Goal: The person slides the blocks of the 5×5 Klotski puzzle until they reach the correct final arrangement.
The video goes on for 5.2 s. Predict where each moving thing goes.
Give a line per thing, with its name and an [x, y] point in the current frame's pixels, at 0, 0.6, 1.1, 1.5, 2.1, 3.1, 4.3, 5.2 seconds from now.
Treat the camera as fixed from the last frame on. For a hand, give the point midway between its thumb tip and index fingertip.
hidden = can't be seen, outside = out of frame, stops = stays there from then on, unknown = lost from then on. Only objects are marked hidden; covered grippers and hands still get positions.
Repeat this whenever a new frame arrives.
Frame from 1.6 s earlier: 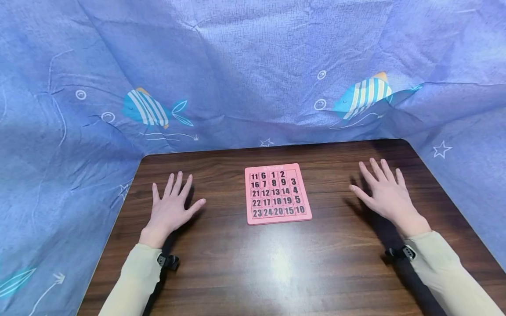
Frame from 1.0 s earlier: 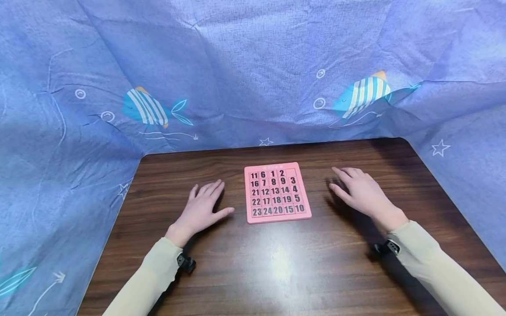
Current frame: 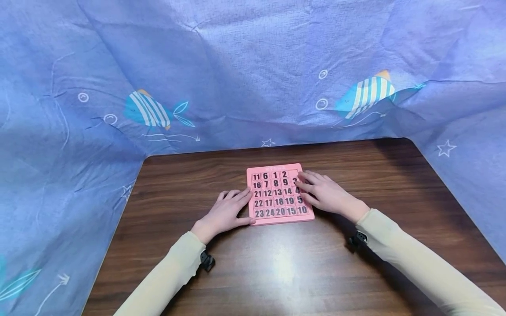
pink tile number 5: [300, 200] [300, 200] [300, 200] [300, 200] [299, 199] [297, 190] stops
pink tile number 10: [302, 210] [302, 210] [302, 210] [302, 210] [302, 210] [302, 210] [299, 200] [299, 200]
right hand: [299, 190] [296, 187] [296, 183] [300, 195] [302, 205] [309, 218] [300, 223] [288, 221]

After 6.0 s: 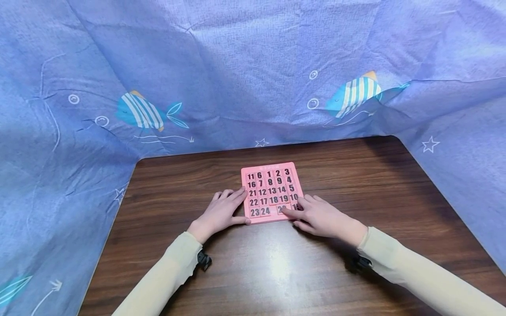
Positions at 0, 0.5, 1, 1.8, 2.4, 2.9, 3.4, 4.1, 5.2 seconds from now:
pink tile number 24: [266, 212] [266, 212] [265, 211] [269, 211] [276, 211] hidden hidden [276, 211] [276, 211]
pink tile number 23: [255, 212] [255, 212] [255, 212] [255, 212] [255, 212] [255, 213] [255, 213] [265, 212] hidden
right hand: [288, 218] [294, 219] [276, 219] [274, 218] [281, 218] [262, 221] [257, 222] [268, 222] [258, 215]

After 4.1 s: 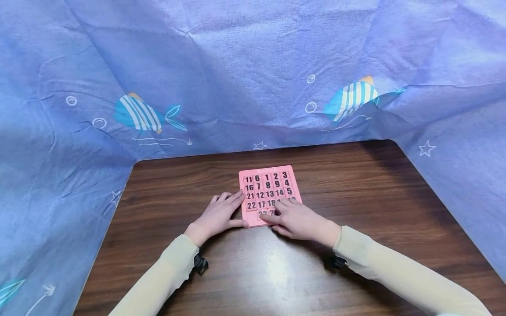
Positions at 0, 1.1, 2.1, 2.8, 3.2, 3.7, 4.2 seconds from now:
right hand: [265, 225] [256, 217] [256, 209] [254, 203] [255, 207] [257, 213] [254, 197]

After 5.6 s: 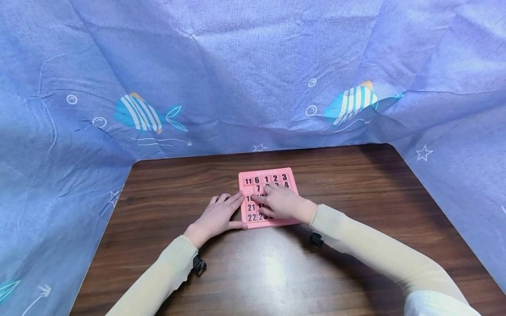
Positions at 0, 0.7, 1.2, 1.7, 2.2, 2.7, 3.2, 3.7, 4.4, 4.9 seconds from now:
right hand: [255, 204] [251, 188] [252, 193] [254, 197] [260, 189] [251, 190] [259, 187] [268, 186] [259, 188] [275, 184]

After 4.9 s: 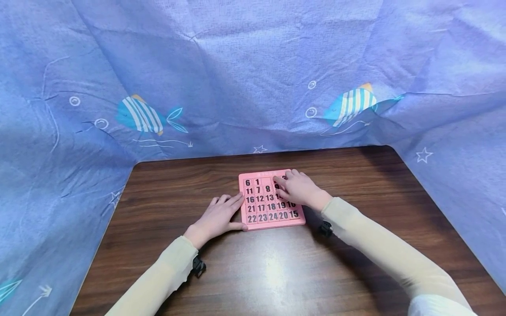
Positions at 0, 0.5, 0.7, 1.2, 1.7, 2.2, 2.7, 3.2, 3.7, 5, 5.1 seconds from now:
right hand: [275, 186] [276, 187] [273, 187] [267, 188] [280, 187] [288, 187] [282, 188] [278, 188] [290, 194] stops

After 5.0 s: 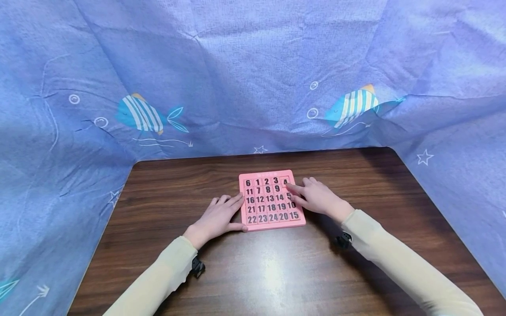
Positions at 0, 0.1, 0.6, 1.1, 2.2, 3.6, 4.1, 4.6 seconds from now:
right hand: [289, 193] [289, 193] [288, 191] [295, 206] [294, 200] [299, 215] [298, 209] [299, 214]

